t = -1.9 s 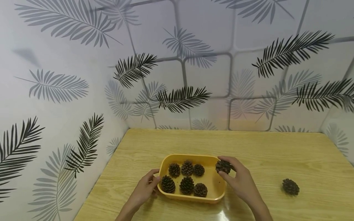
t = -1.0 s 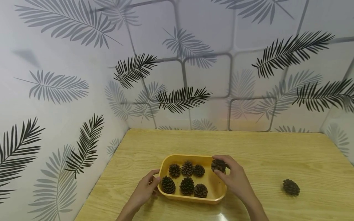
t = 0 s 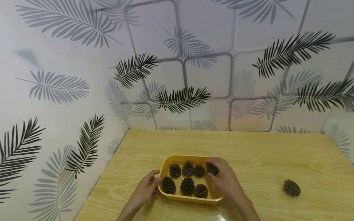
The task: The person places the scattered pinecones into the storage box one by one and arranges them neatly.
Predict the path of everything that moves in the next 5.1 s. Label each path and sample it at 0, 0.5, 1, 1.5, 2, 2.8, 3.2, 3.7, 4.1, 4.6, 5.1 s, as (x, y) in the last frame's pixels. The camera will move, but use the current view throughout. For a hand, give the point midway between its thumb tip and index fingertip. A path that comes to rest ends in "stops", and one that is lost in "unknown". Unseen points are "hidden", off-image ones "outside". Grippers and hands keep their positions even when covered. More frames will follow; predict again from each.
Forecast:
right hand: (206, 163) (205, 165) (205, 167) (206, 168) (205, 169) (211, 168) (223, 167) (233, 166) (242, 167) (254, 168) (264, 169)

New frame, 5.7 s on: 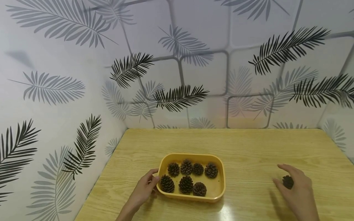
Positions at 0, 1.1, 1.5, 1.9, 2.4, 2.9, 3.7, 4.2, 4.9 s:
brown pinecone: (288, 182) (288, 182) (284, 179) (274, 174) (264, 172) (256, 171) (235, 173) (224, 174) (213, 180)
right hand: (269, 168) (274, 172) (271, 170) (262, 166) (254, 163) (246, 163) (227, 164) (217, 167) (207, 172)

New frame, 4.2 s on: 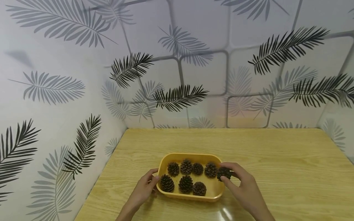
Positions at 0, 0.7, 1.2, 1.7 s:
brown pinecone: (224, 174) (213, 179) (213, 181) hidden
right hand: (217, 166) (206, 172) (205, 174) unknown

